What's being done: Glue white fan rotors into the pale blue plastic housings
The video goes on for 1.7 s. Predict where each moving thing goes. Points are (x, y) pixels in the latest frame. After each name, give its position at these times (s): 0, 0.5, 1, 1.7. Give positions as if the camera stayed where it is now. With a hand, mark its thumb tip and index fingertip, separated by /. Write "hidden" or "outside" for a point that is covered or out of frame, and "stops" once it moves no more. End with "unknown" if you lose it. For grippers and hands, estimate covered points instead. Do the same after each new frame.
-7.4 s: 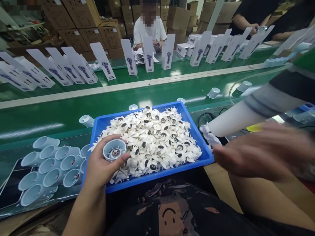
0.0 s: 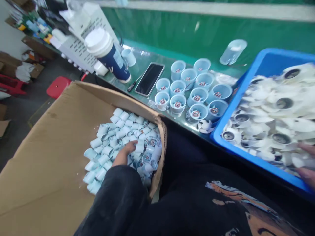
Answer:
bunch of pale blue housings: hidden hidden outside (215, 69)

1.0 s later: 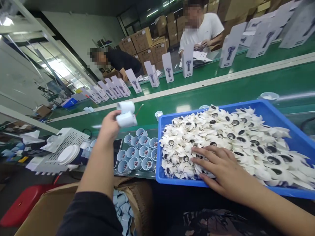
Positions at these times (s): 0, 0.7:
bunch of pale blue housings: (127, 114) (151, 131)
left hand: (128, 120)/(122, 111) (150, 135)/(152, 131)

